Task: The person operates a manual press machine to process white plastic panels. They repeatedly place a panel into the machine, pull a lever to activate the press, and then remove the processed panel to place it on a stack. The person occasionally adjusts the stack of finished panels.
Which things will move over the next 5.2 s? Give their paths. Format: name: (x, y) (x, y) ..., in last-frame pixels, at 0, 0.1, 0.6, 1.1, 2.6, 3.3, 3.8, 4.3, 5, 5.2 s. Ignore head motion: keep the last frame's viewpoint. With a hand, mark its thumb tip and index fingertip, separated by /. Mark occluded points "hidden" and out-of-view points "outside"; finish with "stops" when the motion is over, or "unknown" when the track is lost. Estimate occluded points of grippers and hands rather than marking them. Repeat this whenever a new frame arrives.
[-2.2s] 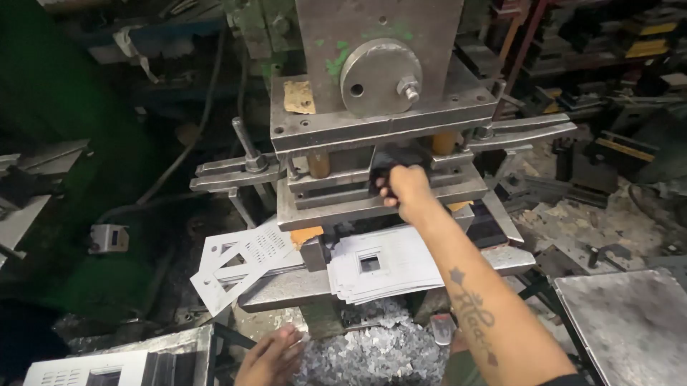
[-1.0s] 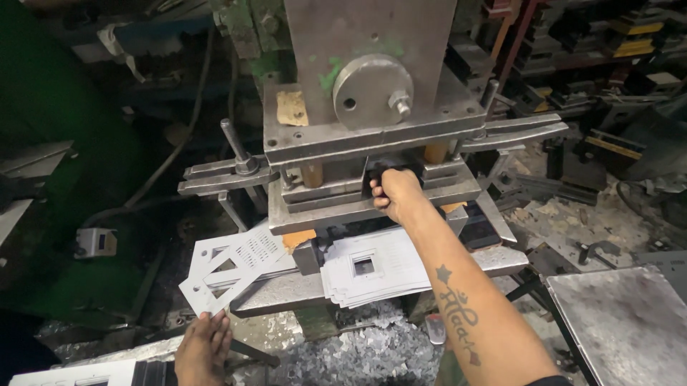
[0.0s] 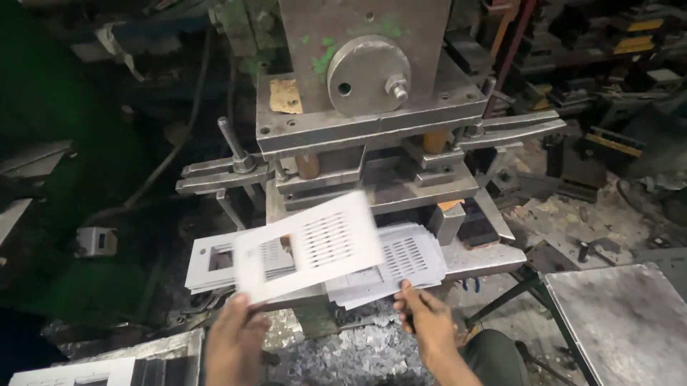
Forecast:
white slotted panel: (308, 247) (350, 226) (390, 159) (385, 157) (377, 227) (374, 264) stops
white slotted panel: (223, 261) (223, 261) (223, 261) (223, 261) (235, 264) (300, 254) (391, 169) (389, 159) (384, 163) (386, 166)
left hand: (238, 298)/(249, 292) (278, 270)/(289, 269) (313, 230)/(328, 230) (250, 282)/(236, 254) (180, 293)/(177, 300) (230, 294)/(242, 289) (304, 225)/(323, 223) (234, 282)/(243, 277) (197, 282)/(198, 305) (195, 286)/(192, 301)
right hand: (405, 284)/(399, 297) (400, 281)/(393, 294) (375, 179)/(371, 184) (383, 177)/(373, 170) (403, 250)/(400, 261) (372, 307)/(363, 313) (368, 184)/(361, 195) (388, 173)/(380, 169) (377, 181)/(370, 177) (377, 180)/(370, 177)

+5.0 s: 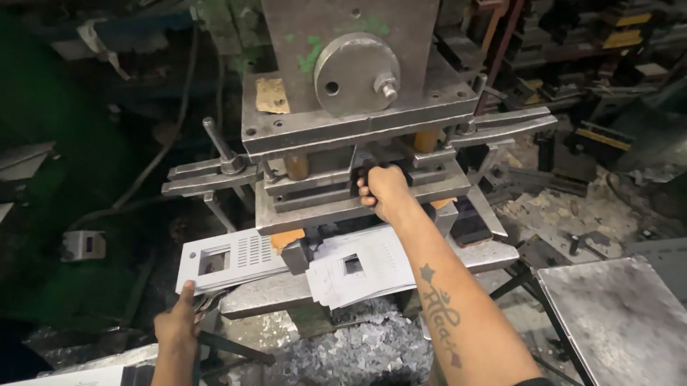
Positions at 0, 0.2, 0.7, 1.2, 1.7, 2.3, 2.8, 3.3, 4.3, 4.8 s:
white slotted panel: (378, 161) (380, 164) (378, 161) (381, 222) (371, 262) (371, 262) (371, 262) (371, 262) (371, 262) hidden
white slotted panel: (230, 258) (230, 258) (227, 259) (194, 275) (364, 216) (377, 160) (380, 158) (380, 159) (380, 168) (386, 254)
white slotted panel: hidden hidden hidden (231, 261) (231, 261) (231, 261) (231, 261) (231, 261) (227, 276) (206, 284)
left hand: (192, 284)/(193, 307) (189, 289)/(187, 303) (187, 287)/(192, 301) (146, 331)/(157, 325) (302, 244)/(314, 245) (282, 305)/(299, 302) (178, 308)/(190, 307) (171, 288)/(174, 288) (195, 326)/(203, 327) (152, 347)/(172, 342)
right hand: (371, 178)/(364, 175) (371, 178)/(364, 175) (366, 172)/(360, 173) (407, 248)/(403, 251) (376, 271)/(364, 283) (366, 177)/(360, 184) (383, 176)/(378, 172) (376, 178)/(370, 172) (377, 174)/(371, 172) (421, 276)/(410, 284)

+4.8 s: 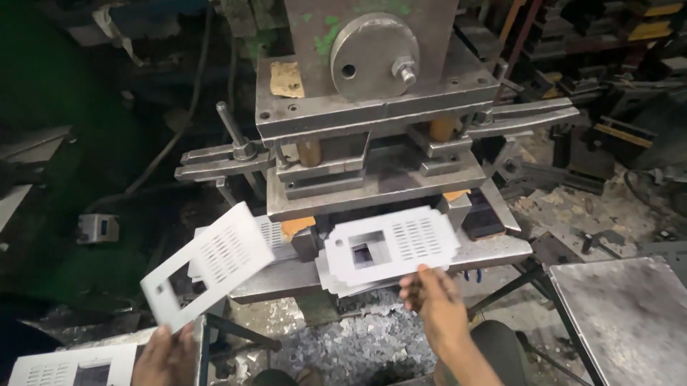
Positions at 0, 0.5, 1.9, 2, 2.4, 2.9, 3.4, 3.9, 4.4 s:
white slotted panel: (391, 242) (377, 251) (377, 251) (377, 251) (377, 251) (377, 251) hidden hidden hidden
white slotted panel: (208, 266) (380, 182) (390, 147) (390, 147) (389, 148) (390, 153) (389, 243) (378, 249) (378, 249)
white slotted panel: (274, 238) (274, 238) (274, 238) (274, 238) (274, 238) (236, 245) (211, 268) (378, 200) (387, 144)
left hand: (156, 328)/(175, 324) (322, 202)/(336, 205) (231, 280)/(242, 275) (228, 272)/(236, 269) (192, 272)/(150, 299) (184, 264)/(191, 283) (154, 319)/(164, 322) (306, 231)/(317, 230) (291, 275)/(307, 271)
right hand: (425, 265)/(414, 274) (391, 235)/(376, 247) (379, 162)/(374, 164) (379, 163)/(373, 164) (379, 161)/(373, 163) (384, 165)/(376, 159) (415, 267)/(405, 279) (395, 251)/(379, 256) (372, 161)/(366, 168)

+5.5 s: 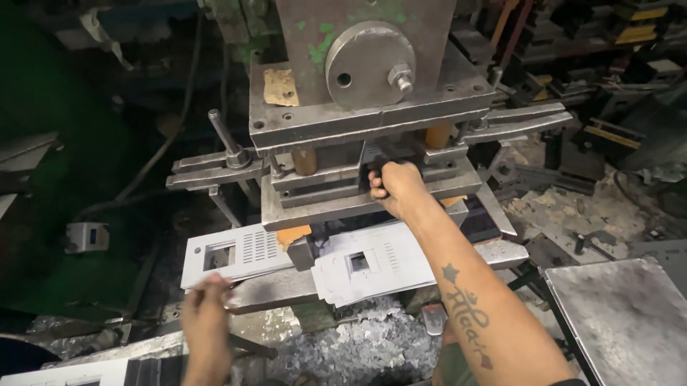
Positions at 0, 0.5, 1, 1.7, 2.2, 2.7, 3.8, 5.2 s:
white slotted panel: (389, 157) (389, 153) (389, 160) (378, 264) (378, 264) (378, 264) (378, 264) hidden
white slotted panel: (236, 254) (236, 254) (227, 280) (260, 278) (387, 166) (389, 161) (391, 165) (377, 262)
white slotted panel: hidden hidden (225, 270) (225, 270) (225, 270) (225, 270) (229, 268) (399, 158)
left hand: (217, 278)/(221, 278) (190, 286)/(187, 302) (200, 333)/(204, 331) (197, 337)/(213, 333) (309, 220)/(330, 219) (251, 326)/(265, 316) (188, 306)/(185, 309) (315, 255)/(329, 252)
right hand: (381, 173)/(376, 167) (378, 170)/(373, 167) (382, 172)/(374, 163) (407, 292)/(396, 306) (385, 205)/(372, 209) (385, 174)/(378, 171) (382, 171)/(375, 167) (375, 176)/(366, 184)

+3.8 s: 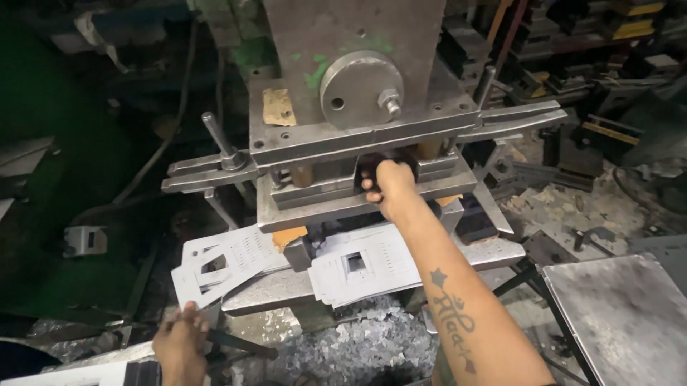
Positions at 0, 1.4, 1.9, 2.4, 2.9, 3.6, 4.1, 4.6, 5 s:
white slotted panel: (384, 163) (372, 258) (372, 258) (372, 258) (372, 258) (372, 258) (372, 258) (372, 258) hidden
white slotted panel: (227, 265) (390, 156) (386, 155) (383, 153) (380, 153) (382, 153) (382, 160) (370, 182) (376, 260)
white slotted panel: hidden (235, 254) (235, 254) (235, 254) (235, 254) (235, 254) (231, 254) (210, 286) (288, 252)
left hand: (188, 304)/(185, 307) (310, 252)/(325, 249) (230, 345)/(240, 343) (231, 322)/(240, 320) (232, 328)/(239, 325) (206, 279)/(204, 296) (187, 282)/(193, 296) (165, 339)/(175, 335) (218, 308)/(233, 305)
right hand: (377, 169)/(369, 165) (369, 174)/(361, 182) (384, 170)/(379, 166) (384, 170)/(381, 163) (380, 172)/(373, 167) (376, 168)/(372, 166) (376, 170)/(370, 166) (388, 187)/(385, 192) (406, 283)/(396, 297)

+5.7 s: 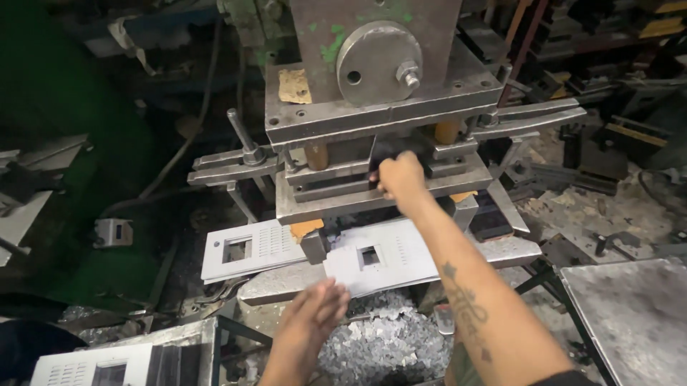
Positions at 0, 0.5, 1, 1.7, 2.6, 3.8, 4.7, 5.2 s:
white slotted panel: (399, 148) (405, 149) (403, 152) (400, 157) (392, 255) hidden hidden hidden
stack of white notched panels: (386, 258) (386, 258) (386, 258) (386, 258) (386, 258) (411, 296) (391, 228) (387, 221)
left hand: (317, 287)/(332, 283) (251, 341)/(262, 337) (278, 326)/(287, 323) (285, 331)/(294, 328) (297, 314)/(302, 309) (394, 280)/(371, 278) (376, 254)/(361, 223) (372, 250)/(345, 220)
right hand: (386, 165)/(382, 167) (394, 169)/(391, 163) (390, 166)/(388, 165) (395, 171)/(388, 163) (427, 294)/(420, 311) (419, 275)/(408, 283) (395, 264)/(399, 237) (399, 252)/(403, 226)

